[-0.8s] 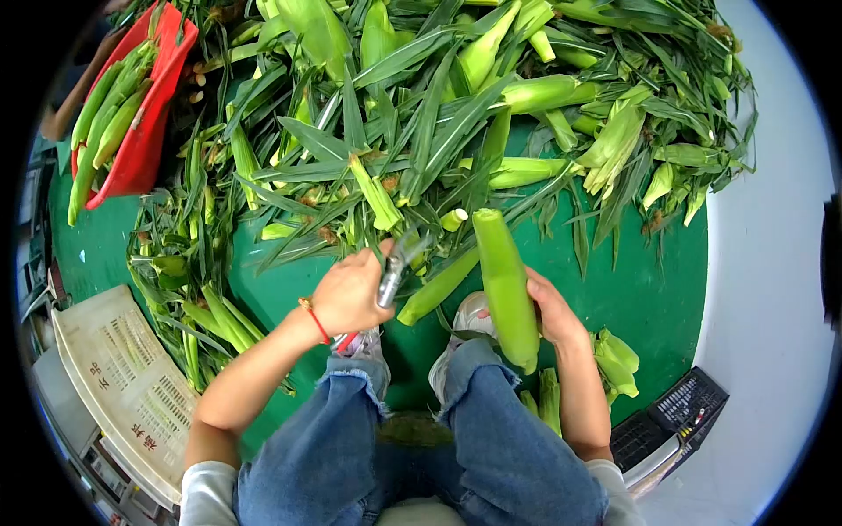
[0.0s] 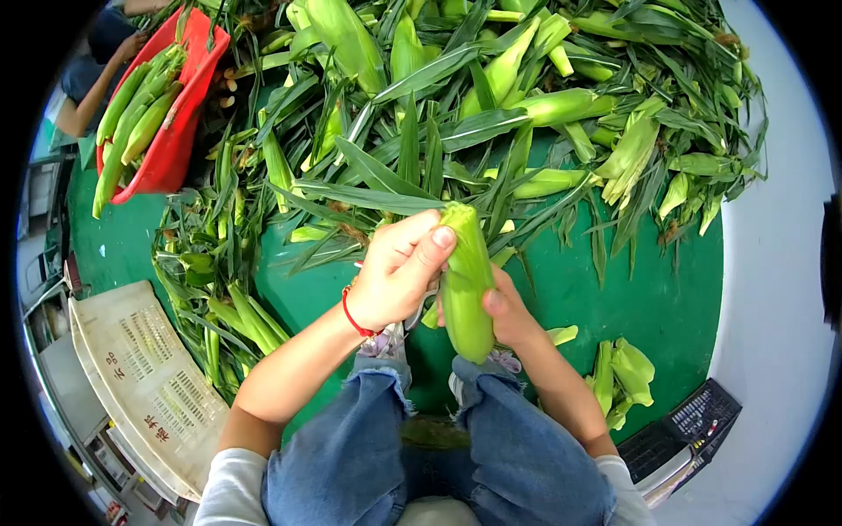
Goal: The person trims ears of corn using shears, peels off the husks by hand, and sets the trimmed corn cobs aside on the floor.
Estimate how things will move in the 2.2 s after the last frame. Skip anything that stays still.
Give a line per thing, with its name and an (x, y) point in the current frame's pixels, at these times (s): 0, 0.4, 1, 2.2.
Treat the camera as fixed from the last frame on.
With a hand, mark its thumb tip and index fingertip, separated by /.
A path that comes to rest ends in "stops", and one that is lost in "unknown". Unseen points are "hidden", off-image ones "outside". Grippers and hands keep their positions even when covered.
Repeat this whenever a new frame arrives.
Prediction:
green ear of corn: (467, 283) (445, 296) (465, 263) (488, 265)
left hand: (448, 229)/(441, 267) (419, 225)/(416, 260) (468, 272)/(436, 287) (387, 194)/(425, 219)
right hand: (491, 292)/(444, 267) (489, 281)/(408, 279) (463, 270)/(479, 225) (548, 211)/(521, 210)

